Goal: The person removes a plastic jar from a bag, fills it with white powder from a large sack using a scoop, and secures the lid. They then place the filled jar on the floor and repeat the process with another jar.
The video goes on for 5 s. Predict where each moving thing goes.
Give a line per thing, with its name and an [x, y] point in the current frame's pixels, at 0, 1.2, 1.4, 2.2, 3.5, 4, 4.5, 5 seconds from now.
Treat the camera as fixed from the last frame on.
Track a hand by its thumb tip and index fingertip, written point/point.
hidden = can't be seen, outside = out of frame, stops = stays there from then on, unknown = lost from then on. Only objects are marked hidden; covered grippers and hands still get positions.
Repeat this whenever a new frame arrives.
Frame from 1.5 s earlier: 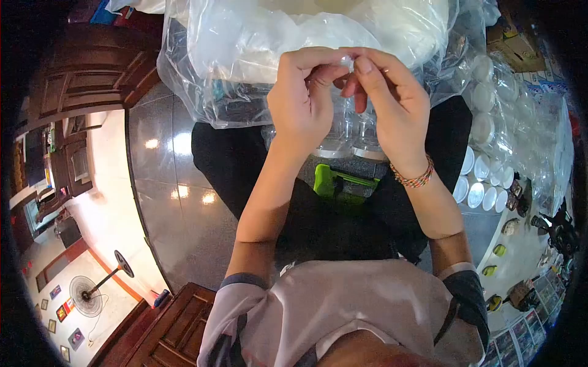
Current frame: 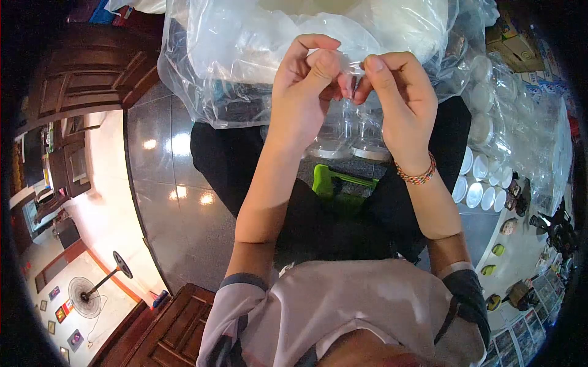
crumpled clear tape: [352, 67] [345, 58] [348, 57] [354, 63] [366, 73] [111, 118] [125, 133] [133, 141]
clear plastic bag of jars: [342, 131] [342, 131] [342, 131] [342, 131] [342, 131] [342, 131] [309, 136] [309, 139]
left hand: [329, 56]/[331, 49] [344, 60]/[340, 49] [344, 58]/[345, 49] [373, 75]/[364, 48] [351, 71]/[377, 68] [109, 130]/[110, 115] [128, 150]/[126, 143] [145, 145]/[141, 147]
right hand: [371, 65]/[366, 71] [364, 69]/[362, 64] [364, 67]/[362, 63] [367, 69]/[367, 60] [352, 83]/[380, 67] [353, 159]/[347, 144] [337, 138]/[332, 116] [350, 145]/[342, 130]

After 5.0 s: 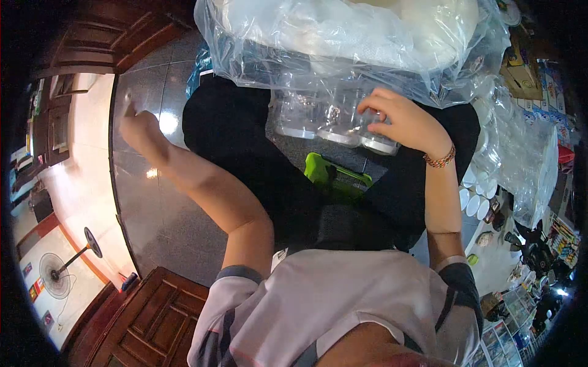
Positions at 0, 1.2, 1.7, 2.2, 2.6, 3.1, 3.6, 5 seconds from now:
clear plastic bag of jars: [333, 115] [353, 117] [349, 117] [350, 113] [347, 105] [351, 113] stops
clear plastic jar: [341, 115] [341, 115] [341, 115] [339, 113] [338, 112] [437, 13] outside outside
white jar lid: [338, 138] [338, 138] [338, 138] [338, 138] [335, 131] [556, 94] [416, 1] hidden
left hand: [141, 103]/[135, 105] [346, 152]/[351, 143] [294, 115]/[270, 91] [349, 121]/[350, 109] [420, 39]/[432, 32] outside [371, 15]/outside [285, 2]/outside
right hand: [372, 127]/[367, 112] [395, 161]/[391, 160] [399, 122]/[404, 80] [351, 141]/[342, 105] [342, 144]/[319, 91] unknown

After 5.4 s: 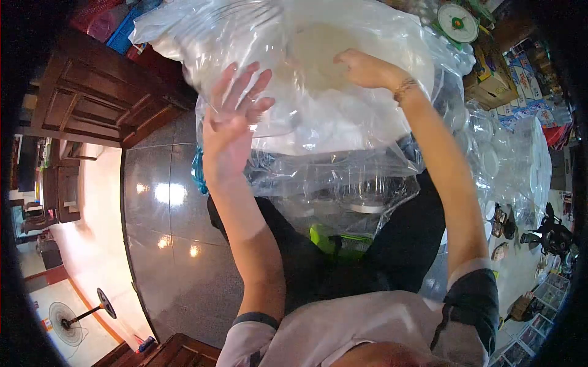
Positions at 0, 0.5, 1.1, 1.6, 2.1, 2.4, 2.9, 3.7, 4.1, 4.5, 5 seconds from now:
clear plastic jar: [244, 69] [301, 51] [288, 53] [273, 59] [273, 65] [269, 61] [267, 64] [257, 62] [285, 67] [296, 79] [294, 75]
translucent plastic scoop: hidden hidden hidden hidden hidden hidden hidden [325, 61] [347, 46] [335, 49] [320, 53]
left hand: [239, 115]/[237, 63] [291, 89]/[263, 17] [301, 83]/[252, 36] [283, 86]/[241, 50] [283, 93]/[241, 60] [282, 91]/[238, 50] [281, 91]/[229, 47] [275, 91]/[225, 46] [292, 101]/[259, 52] [304, 108]/[272, 58] [306, 105]/[269, 60]
right hand: [342, 71]/[337, 61] [336, 82]/[339, 69] [320, 67]/[324, 76] [317, 73]/[327, 81] [328, 81]/[331, 78] [313, 94]/[318, 93] [311, 93]/[309, 91] [357, 40]/[350, 41] [378, 44]/[373, 36] [364, 46]/[362, 31] [334, 59]/[332, 47]

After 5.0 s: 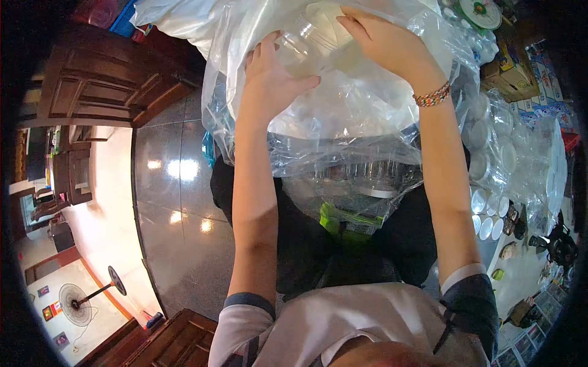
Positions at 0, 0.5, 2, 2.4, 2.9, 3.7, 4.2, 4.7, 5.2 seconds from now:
clear plastic jar: [302, 48] [305, 46] [269, 38] [268, 37] [267, 42] [263, 36] [268, 38] [275, 42] [291, 47]
translucent plastic scoop: [331, 25] [318, 19] hidden hidden hidden hidden [342, 30] [361, 24] [354, 17]
left hand: [316, 80]/[275, 33] [328, 74]/[279, 38] [299, 49]/[234, 39] [299, 54]/[241, 41] [293, 62]/[238, 45] [293, 54]/[232, 39] [296, 56]/[233, 41] [303, 62]/[239, 41] [310, 74]/[254, 40]
right hand: [346, 31]/[344, 19] [341, 21]/[342, 16] [341, 39]/[344, 39] [329, 37]/[333, 32] [336, 49]/[340, 45] [331, 42]/[333, 47] [378, 13]/[383, 23] [407, 7]/[399, 11] [400, 11]/[390, 5]

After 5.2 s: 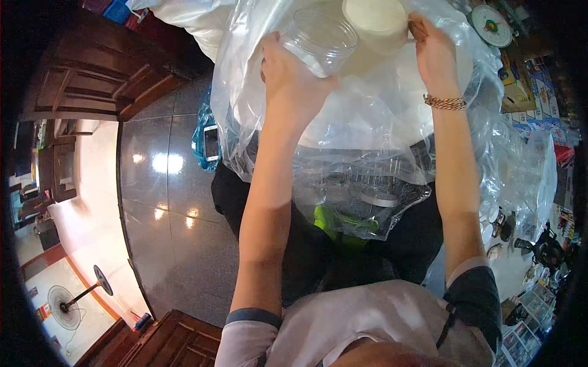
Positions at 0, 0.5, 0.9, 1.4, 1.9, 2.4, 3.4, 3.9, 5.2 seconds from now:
clear plastic jar: [314, 48] [323, 53] [326, 54] [335, 52] [333, 52] [334, 47] [316, 54] [273, 58] [370, 63]
translucent plastic scoop: [376, 22] [359, 27] [355, 31] [353, 20] [349, 11] [399, 14] hidden hidden hidden
left hand: [332, 79]/[273, 35] [337, 85]/[289, 38] [339, 83]/[294, 37] [354, 84]/[301, 41] [365, 82]/[309, 41] [347, 77]/[289, 38] [333, 74]/[279, 16] [240, 60]/[243, 17] [381, 105]/[323, 18]
right hand: [424, 23]/[415, 16] [394, 29]/[402, 33] [374, 33]/[390, 40] [367, 37]/[373, 35] [361, 44]/[363, 43] [425, 18]/[427, 29] [370, 37]/[373, 36] [369, 54]/[362, 41] [376, 113]/[392, 15]

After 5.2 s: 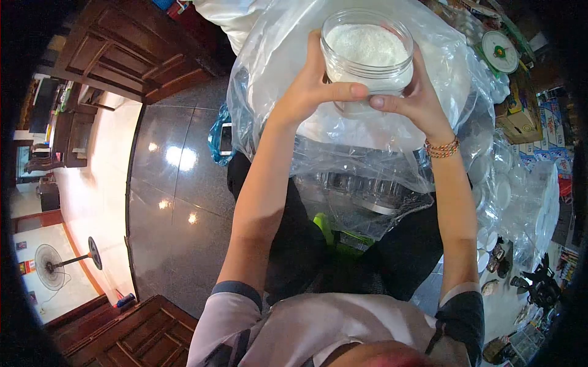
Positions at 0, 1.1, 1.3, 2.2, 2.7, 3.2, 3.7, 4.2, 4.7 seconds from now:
clear plastic jar: [366, 64] [377, 79] [377, 82] [372, 74] [370, 67] [359, 66] [365, 66] [377, 62] hidden
white jar lid: hidden hidden hidden hidden hidden hidden hidden [446, 51] [428, 54]
left hand: [367, 92]/[334, 29] [360, 132]/[348, 40] [361, 134]/[348, 38] [368, 85]/[350, 46] [384, 100]/[359, 52] [380, 84]/[325, 42] [380, 78]/[349, 35] [389, 94]/[354, 35] unknown
right hand: [368, 105]/[388, 29] [369, 131]/[398, 39] [368, 130]/[401, 39] [376, 106]/[383, 42] [377, 103]/[390, 41] [528, 140]/[534, 130] [521, 178]/[529, 181] [475, 53]/[477, 31] [447, 47]/[431, 24]

